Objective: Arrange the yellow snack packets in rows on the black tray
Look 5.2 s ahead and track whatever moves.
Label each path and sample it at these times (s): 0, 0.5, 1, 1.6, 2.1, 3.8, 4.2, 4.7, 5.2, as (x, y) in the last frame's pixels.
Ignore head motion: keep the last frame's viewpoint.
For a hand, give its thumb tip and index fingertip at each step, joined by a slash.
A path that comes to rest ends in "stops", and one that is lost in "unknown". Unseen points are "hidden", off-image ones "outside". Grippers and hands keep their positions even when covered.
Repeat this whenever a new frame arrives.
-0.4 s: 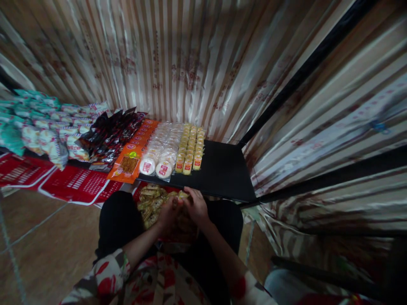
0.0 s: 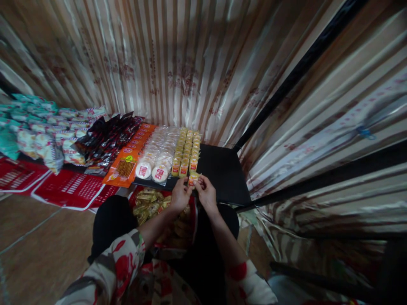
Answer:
yellow snack packet with red label: (193, 180) (192, 172) stops
left hand: (191, 187)/(189, 181) (188, 189)/(191, 176) (188, 189)/(190, 175) (192, 188)/(196, 179) (194, 184)/(196, 175) (195, 179)/(199, 171) stops
right hand: (195, 182)/(197, 176) (196, 171)/(197, 167) (194, 172)/(195, 166) (205, 170)/(199, 166) (208, 160)/(203, 157) (205, 140)/(199, 139) unknown

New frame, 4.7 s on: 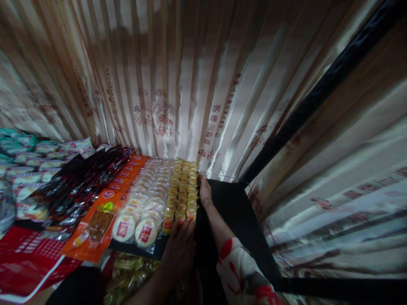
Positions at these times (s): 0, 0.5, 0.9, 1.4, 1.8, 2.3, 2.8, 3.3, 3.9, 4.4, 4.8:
left hand: (193, 241)/(198, 227) (193, 241)/(198, 227) (193, 241)/(198, 227) (194, 241)/(197, 226) (193, 242)/(197, 227) (195, 244)/(197, 228) (191, 248)/(195, 233) (186, 246)/(186, 228) (186, 244)/(185, 224) stops

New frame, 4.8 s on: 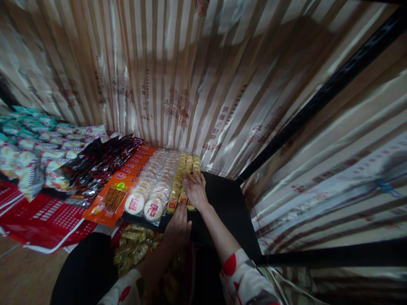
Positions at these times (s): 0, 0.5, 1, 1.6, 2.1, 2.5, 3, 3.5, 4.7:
left hand: (190, 222)/(188, 206) (191, 223)/(187, 205) (190, 221)/(189, 205) (190, 221)/(190, 204) (191, 221)/(190, 204) (190, 223)/(191, 208) (191, 223)/(194, 211) stops
right hand: (187, 180)/(183, 176) (191, 177)/(190, 172) (186, 171)/(185, 170) (198, 169)/(195, 165) (196, 189)/(201, 181) (195, 189)/(197, 181) (202, 189)/(198, 180) (204, 173)/(196, 168) unknown

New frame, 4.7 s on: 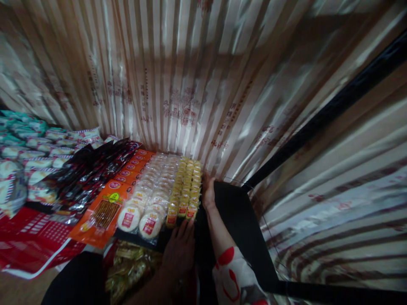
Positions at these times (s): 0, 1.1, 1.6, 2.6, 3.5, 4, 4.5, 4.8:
left hand: (192, 240)/(196, 226) (178, 244)/(177, 225) (178, 238)/(178, 220) (180, 242)/(184, 225) (190, 227)/(185, 211) (193, 245)/(192, 224) (164, 300)/(173, 286) outside/(154, 304)

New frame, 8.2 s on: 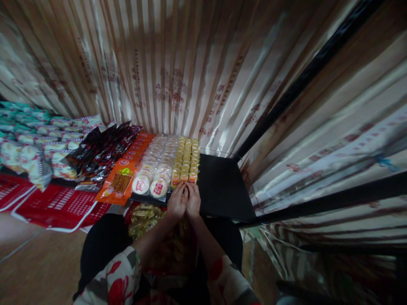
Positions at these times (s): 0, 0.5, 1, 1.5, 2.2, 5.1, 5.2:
red basket of yellow snack packets: (162, 239) (162, 239) (159, 242) (159, 239) (169, 242) (177, 244) (177, 244)
left hand: (182, 196)/(186, 185) (171, 224)/(177, 225) (176, 262)/(181, 254) unknown
right hand: (187, 190)/(184, 183) (181, 212)/(177, 209) (177, 249)/(178, 247) (174, 254)/(179, 247) (188, 257)/(187, 245) (184, 231)/(184, 215) (184, 231)/(185, 215)

